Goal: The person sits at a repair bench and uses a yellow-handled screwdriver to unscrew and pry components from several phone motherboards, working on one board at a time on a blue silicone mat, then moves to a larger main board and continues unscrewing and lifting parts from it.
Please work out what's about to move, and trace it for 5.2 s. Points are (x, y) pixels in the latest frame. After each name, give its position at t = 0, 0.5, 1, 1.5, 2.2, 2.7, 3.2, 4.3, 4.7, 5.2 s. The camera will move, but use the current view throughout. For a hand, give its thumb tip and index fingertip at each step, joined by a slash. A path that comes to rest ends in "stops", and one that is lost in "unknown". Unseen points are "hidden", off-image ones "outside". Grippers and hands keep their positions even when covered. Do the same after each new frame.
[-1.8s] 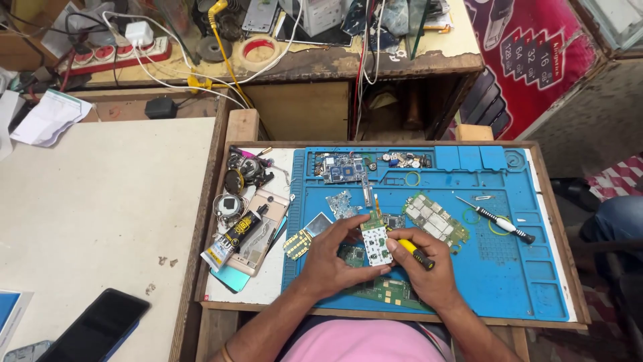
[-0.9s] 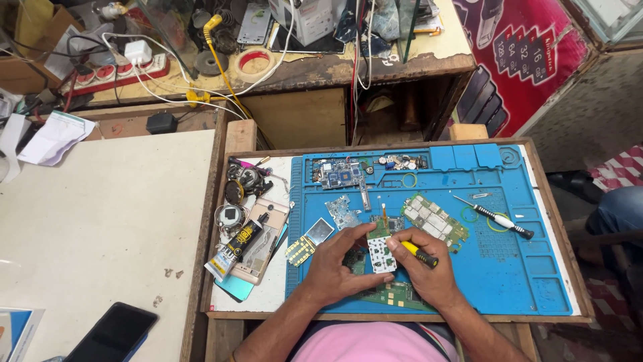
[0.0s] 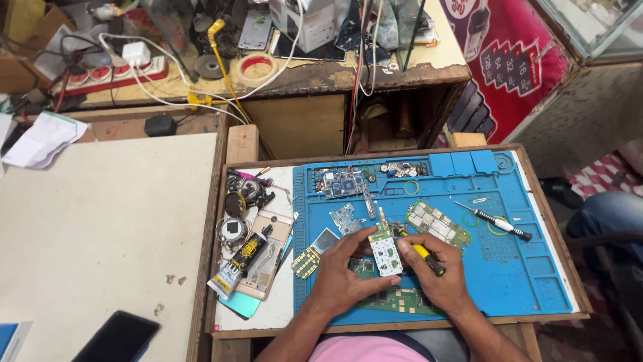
small green phone board with white keypad film: (385, 252) (308, 257) (330, 260) (314, 240) (309, 227) (296, 225) (289, 229) (295, 231) stops
yellow-handled screwdriver: (422, 252) (359, 250) (382, 242) (352, 236) (341, 228) (333, 234) (327, 241) stops
left hand: (400, 279)/(379, 221) (315, 285)/(304, 235) (339, 287)/(324, 239) (321, 262)/(307, 224) (316, 244)/(304, 211) (302, 238)/(293, 210) (294, 240)/(284, 211) (302, 247)/(291, 215) stops
right hand: (407, 243)/(402, 240) (345, 247)/(347, 241) (368, 240)/(369, 233) (341, 235)/(342, 230) (336, 228)/(335, 217) (328, 233)/(323, 225) (321, 239)/(317, 232) stops

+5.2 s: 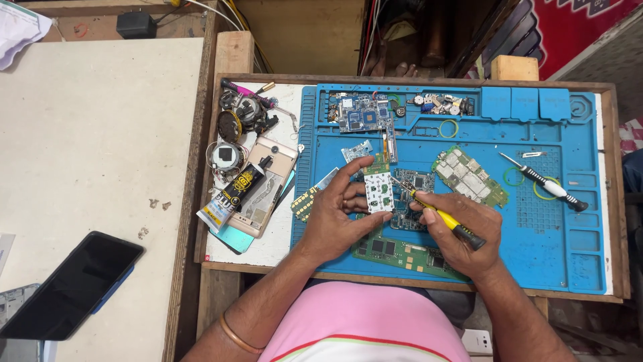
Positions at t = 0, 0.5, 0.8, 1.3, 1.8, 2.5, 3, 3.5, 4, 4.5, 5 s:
small green phone board with white keypad film: (378, 188) (380, 186) (382, 185) (383, 183) (384, 179) (387, 176) (388, 182) (390, 185) stops
yellow-handled screwdriver: (442, 216) (446, 218) (449, 219) (450, 223) (451, 226) (458, 223) (447, 213) stops
left hand: (388, 218)/(370, 157) (391, 216)/(373, 155) (393, 215)/(375, 154) (393, 210)/(373, 153) (394, 206)/(375, 148) (396, 201)/(377, 142) (398, 209)/(380, 148) (398, 212)/(384, 150) (398, 210)/(383, 151) (400, 210)/(385, 150) (402, 212)/(388, 152)
right hand: (428, 210)/(422, 193) (432, 211)/(426, 196) (435, 212)/(427, 196) (435, 215)/(428, 203) (439, 217)/(431, 210) (445, 218)/(434, 207) (433, 213)/(427, 191) stops

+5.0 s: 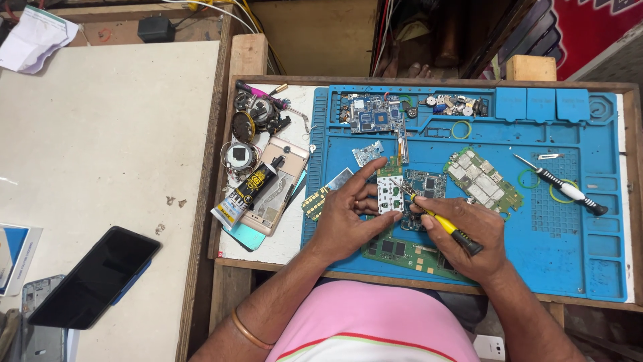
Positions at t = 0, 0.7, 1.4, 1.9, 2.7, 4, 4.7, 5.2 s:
yellow-handled screwdriver: (442, 221) (443, 223) (446, 226) (447, 226) (447, 229) (455, 235) (444, 230) (446, 238)
right hand: (425, 219)/(421, 200) (427, 219)/(422, 201) (430, 221)/(425, 204) (431, 220)/(425, 205) (432, 224)/(426, 212) (439, 228)/(434, 220) (427, 225)/(421, 206) (428, 230)/(423, 218)

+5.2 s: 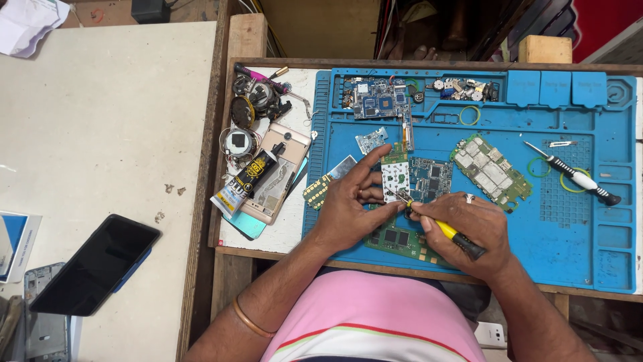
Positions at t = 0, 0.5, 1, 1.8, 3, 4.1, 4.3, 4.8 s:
small green phone board with white keypad film: (396, 179) (395, 179) (393, 179) (410, 193) (409, 195) (411, 196) (411, 196) (389, 171)
yellow-handled screwdriver: (442, 227) (444, 229) (464, 211) (448, 209) (447, 211) (447, 212) (447, 212) (487, 186)
left hand: (399, 207)/(386, 144) (395, 206)/(386, 145) (400, 209)/(386, 146) (399, 208)/(403, 159) (397, 212)/(402, 159) (398, 213)/(402, 162) (398, 213)/(403, 162) (390, 191)/(376, 144)
right hand: (424, 220)/(419, 207) (427, 224)/(420, 214) (446, 201)/(441, 185) (425, 207)/(425, 204) (423, 209)/(425, 206) (423, 211)/(424, 208) (423, 211)/(425, 208) (472, 181)/(461, 172)

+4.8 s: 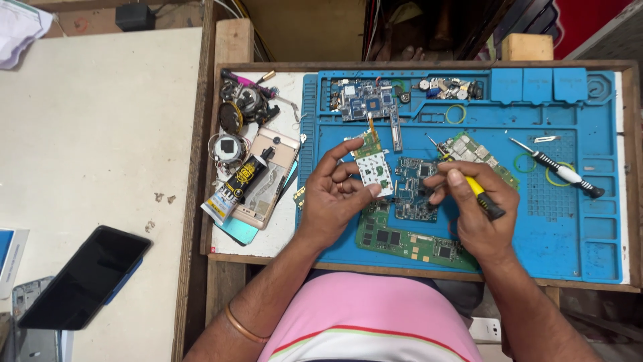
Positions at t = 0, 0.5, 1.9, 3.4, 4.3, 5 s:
small green phone board with white keypad film: (373, 170) (395, 179) (368, 159) (379, 157) (357, 136) (354, 156)
yellow-handled screwdriver: (469, 181) (434, 206) (447, 207) (460, 200) (456, 200) (434, 209)
left hand: (375, 190)/(359, 143) (391, 194)/(386, 156) (380, 180)/(374, 141) (390, 178)/(383, 137) (355, 135)/(357, 106) (332, 130)/(382, 127)
right hand: (454, 177)/(443, 168) (404, 205)/(411, 189) (431, 209)/(438, 164) (440, 184)/(437, 167) (433, 184)/(441, 167) (416, 204)/(417, 181)

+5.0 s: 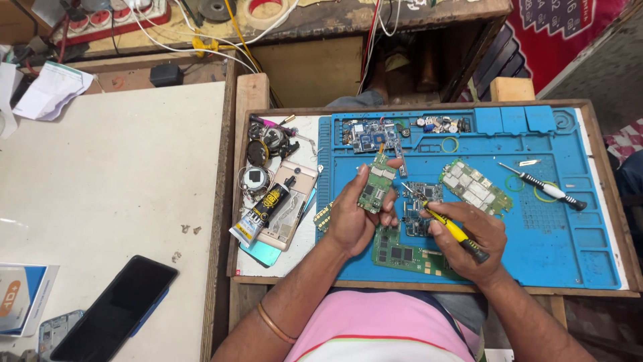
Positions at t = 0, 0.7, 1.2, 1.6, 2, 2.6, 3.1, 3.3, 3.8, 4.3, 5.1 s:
small green phone board with white keypad film: (378, 187) (385, 197) (391, 204) (398, 211) (397, 209) (403, 213) (407, 215) (405, 206) (384, 197) (381, 194) (380, 188)
yellow-handled screwdriver: (450, 226) (454, 228) (471, 228) (466, 233) (481, 233) (481, 232) (485, 228) (488, 219) (475, 218) (474, 216) (472, 213)
left hand: (359, 166)/(399, 163) (371, 176)/(409, 176) (380, 180)/(417, 187) (391, 188)/(427, 197) (387, 182)/(425, 196) (393, 188)/(428, 200) (399, 192)/(432, 199) (395, 187)/(425, 181) (374, 180)/(398, 180) (371, 179)/(394, 179) (371, 170)/(391, 173)
right hand: (434, 223)/(434, 204) (437, 219)/(436, 206) (455, 217)/(451, 207) (449, 225)/(445, 214) (463, 222)/(460, 214) (462, 221)/(460, 211) (467, 216)/(463, 205) (472, 208)/(468, 199) (458, 208)/(449, 200) unknown

